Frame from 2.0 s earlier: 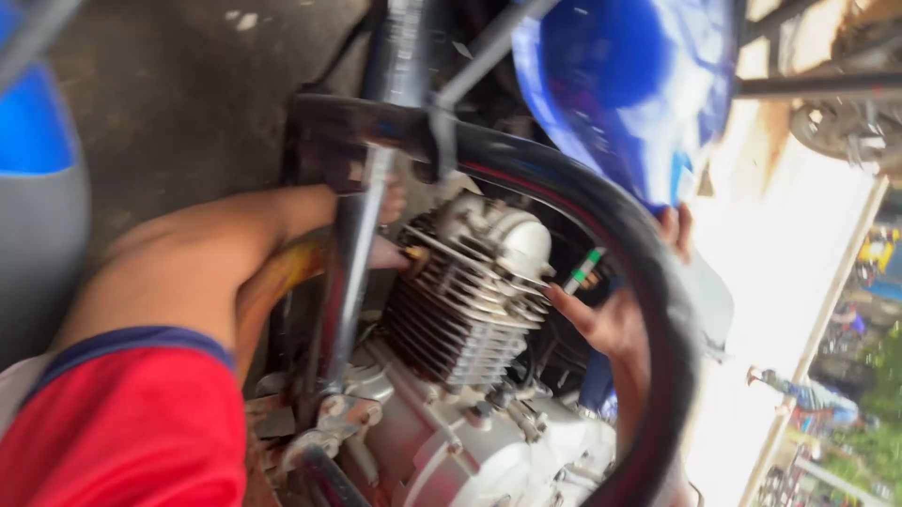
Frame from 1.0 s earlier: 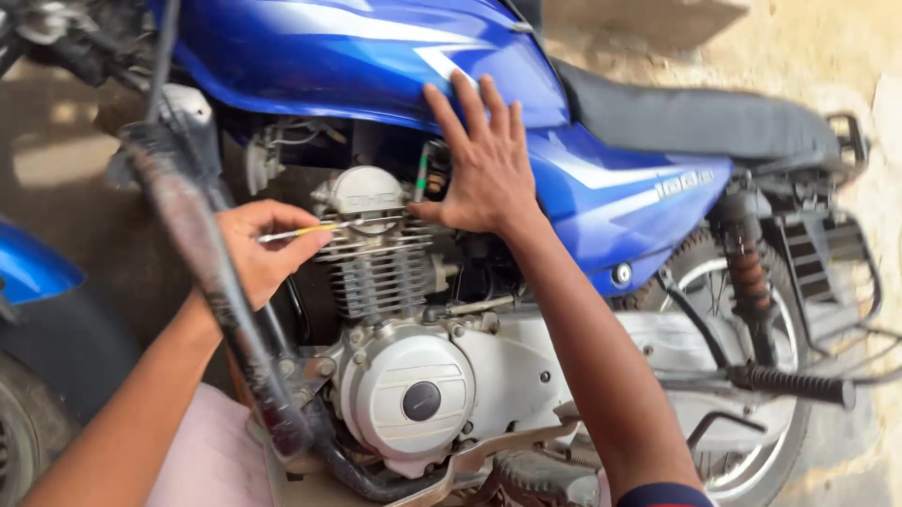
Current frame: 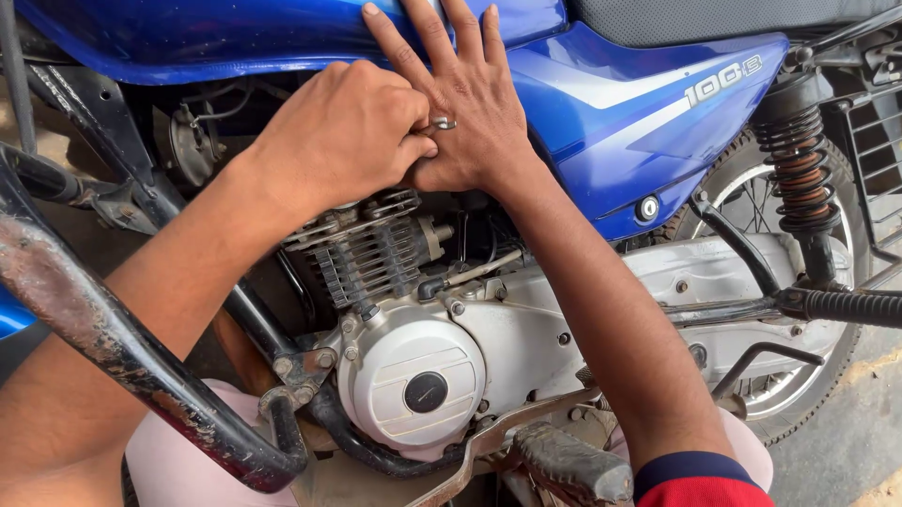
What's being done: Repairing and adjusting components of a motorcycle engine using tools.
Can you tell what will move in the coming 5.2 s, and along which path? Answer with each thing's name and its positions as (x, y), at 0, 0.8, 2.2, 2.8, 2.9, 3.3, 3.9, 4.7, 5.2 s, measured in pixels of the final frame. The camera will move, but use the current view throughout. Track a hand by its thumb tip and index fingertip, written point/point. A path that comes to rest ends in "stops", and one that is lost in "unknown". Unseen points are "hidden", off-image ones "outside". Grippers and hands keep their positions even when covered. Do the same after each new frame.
small wrench with yellow grip: (440, 123) (364, 136) (362, 143) (332, 137) (333, 135) (340, 151) (360, 149) (373, 143) (386, 133)
left hand: (430, 147)/(408, 134) (389, 156)/(382, 141) (389, 115)/(368, 152) (316, 100)/(296, 80) (309, 95)/(290, 74) (297, 116)/(294, 120) (345, 140)/(330, 135) (375, 161)/(375, 156) (385, 146)/(385, 144)
right hand: (417, 156)/(369, 8) (396, 156)/(391, 17) (387, 147)/(383, 25) (384, 168)/(382, 24) (385, 168)/(384, 25) (395, 163)/(383, 21) (388, 165)/(375, 71) (378, 168)/(364, 53) (404, 147)/(426, 109)

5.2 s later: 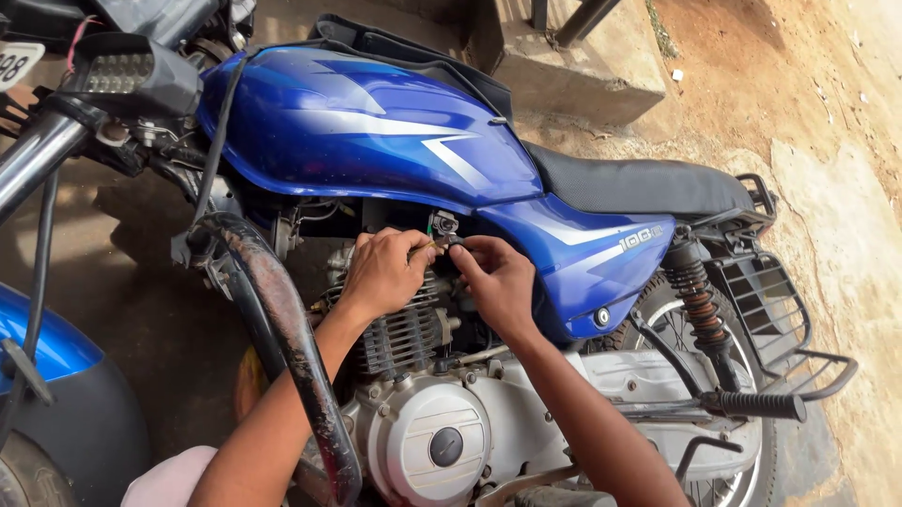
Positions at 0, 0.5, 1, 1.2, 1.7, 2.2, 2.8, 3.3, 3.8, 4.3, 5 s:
small wrench with yellow grip: (434, 244) (496, 235) (439, 262) (436, 261) (446, 260) (457, 260) (452, 251) (447, 244) (448, 259) (444, 264) (465, 270)
left hand: (434, 251)/(429, 252) (431, 268)/(436, 249) (433, 264)/(415, 217) (432, 264)/(419, 226) (432, 263)/(416, 225) (434, 267)/(417, 229) (434, 265)/(417, 232) (441, 265)/(412, 229) (443, 272)/(417, 231) (442, 272)/(416, 233) (448, 274)/(422, 237)
right hand: (448, 252)/(462, 232) (514, 226)/(509, 231) (449, 270)/(447, 260) (446, 267)/(445, 256) (446, 271)/(446, 264) (468, 266)/(465, 258) (462, 277)/(459, 269) (469, 278)/(472, 279) (457, 269)/(460, 261) (459, 270)/(457, 264) (477, 278)/(475, 269)

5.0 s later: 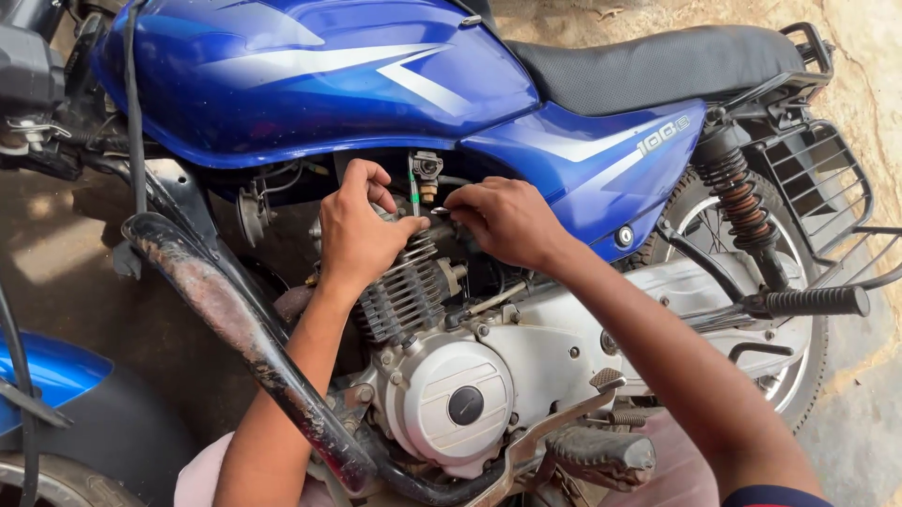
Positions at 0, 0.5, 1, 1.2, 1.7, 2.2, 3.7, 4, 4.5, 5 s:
small wrench with yellow grip: (443, 211) (431, 215) (429, 214) (431, 213) (435, 210) hidden hidden (414, 165) (439, 215) (443, 210)
left hand: (426, 219)/(386, 182) (429, 219)/(391, 182) (430, 221)/(395, 187) (431, 219)/(393, 186) (426, 217)/(388, 184) (420, 218)/(388, 184) (418, 220)/(391, 192) (414, 218)/(395, 190) (427, 224)/(384, 221) (416, 221)/(389, 215)
right hand: (458, 218)/(454, 207) (437, 216)/(442, 210) (439, 217)/(443, 211) (439, 222)/(439, 209) (450, 217)/(458, 217) (431, 202)/(423, 199) (402, 209)/(398, 203) (435, 201)/(427, 198) (448, 218)/(449, 209) (401, 199)/(427, 208)

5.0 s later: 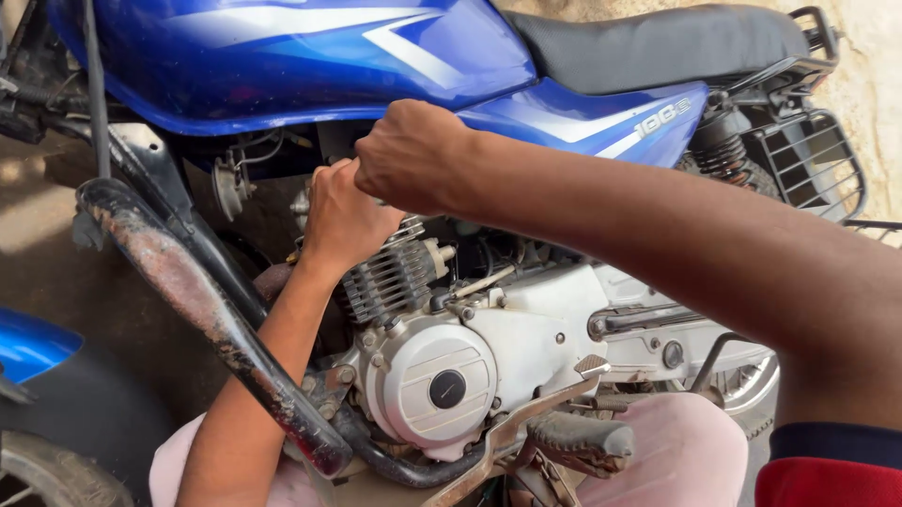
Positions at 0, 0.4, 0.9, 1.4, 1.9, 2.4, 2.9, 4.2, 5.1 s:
small wrench with yellow grip: (441, 185) (445, 180) (426, 197) (428, 194) (431, 190) (424, 200) (428, 192) (431, 199) hidden
left hand: (414, 197)/(386, 190) (414, 198)/(379, 194) (420, 197)/(369, 195) (404, 189)/(376, 184) (422, 201)/(371, 198) (426, 199)/(375, 198) (425, 200)/(374, 200) (415, 196)/(363, 200) (395, 185)/(360, 183)
right hand: (398, 174)/(424, 183) (463, 182)/(467, 175) (433, 205)/(435, 194) (383, 194)/(391, 195) (443, 199)/(447, 188) (431, 204)/(436, 196) (445, 201)/(442, 192) (436, 203)/(435, 193) (412, 182)/(418, 183)

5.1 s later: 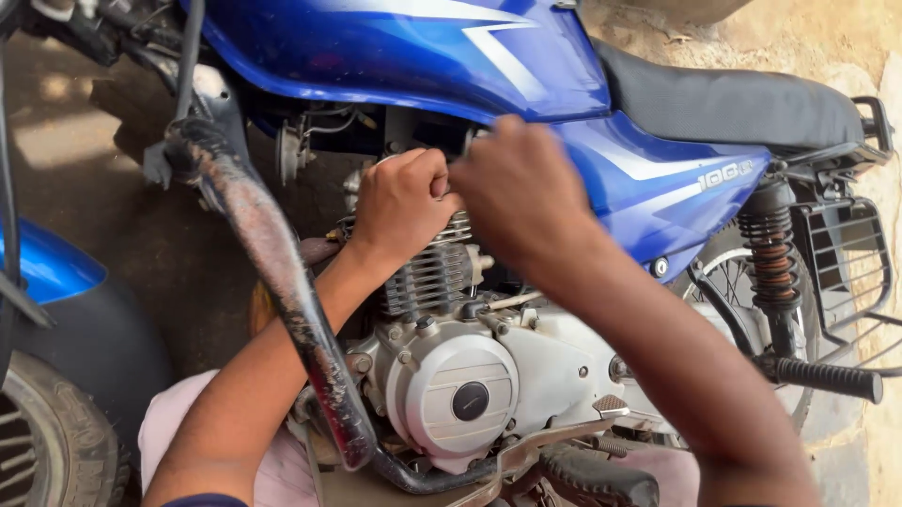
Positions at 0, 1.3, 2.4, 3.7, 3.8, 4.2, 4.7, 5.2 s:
small wrench with yellow grip: hidden (494, 176) (487, 194) (496, 198) (486, 193) (483, 193) (492, 193) (476, 191)
left hand: (467, 189)/(434, 179) (465, 199)/(423, 191) (471, 196)/(430, 191) (471, 201)/(426, 195) (472, 202)/(427, 195) (472, 203)/(427, 196) (472, 199)/(429, 194) (469, 195)/(422, 193)
right hand: (487, 191)/(493, 193) (518, 187)/(521, 190) (508, 199)/(512, 195) (507, 206)/(505, 196) (497, 202)/(498, 193) (489, 196)/(492, 190) (504, 205)/(505, 199) (478, 201)/(486, 193)

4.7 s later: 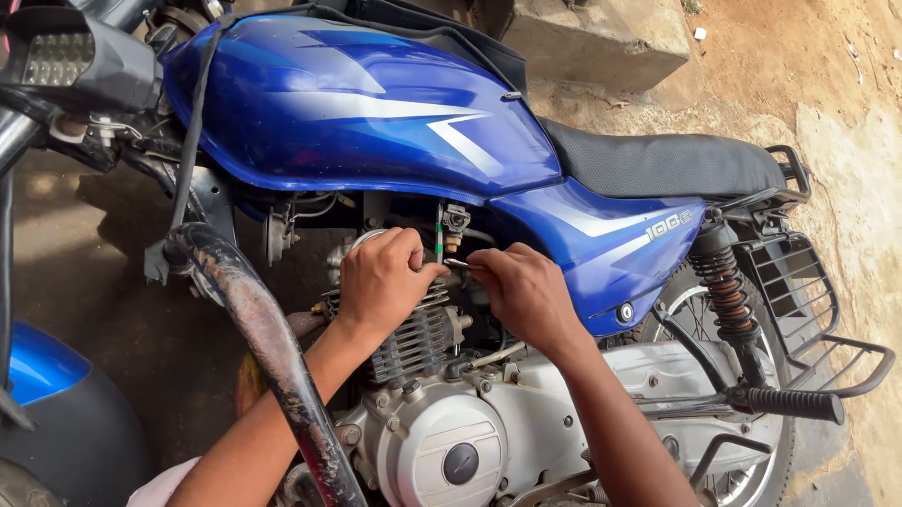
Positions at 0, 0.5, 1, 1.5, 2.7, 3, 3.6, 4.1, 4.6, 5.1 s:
small wrench with yellow grip: (464, 263) (449, 260) (452, 261) (456, 262) (456, 267) (454, 249) (468, 290) (469, 259) (465, 268) (456, 270)
left hand: (446, 270)/(407, 269) (443, 266)/(400, 268) (412, 253)/(401, 261) (442, 268)/(398, 268) (441, 269)/(397, 267) (442, 269)/(399, 264) (440, 264)/(400, 255) (435, 266)/(409, 253) (436, 241)/(414, 230) (425, 240)/(417, 224)
right hand: (475, 273)/(475, 268) (451, 269)/(458, 261) (437, 273)/(441, 269) (461, 267)/(462, 258) (470, 271)/(473, 267) (454, 256)/(457, 243) (458, 255)/(453, 265) (437, 253)/(432, 262) (426, 257)/(436, 267) (424, 263)/(417, 275)

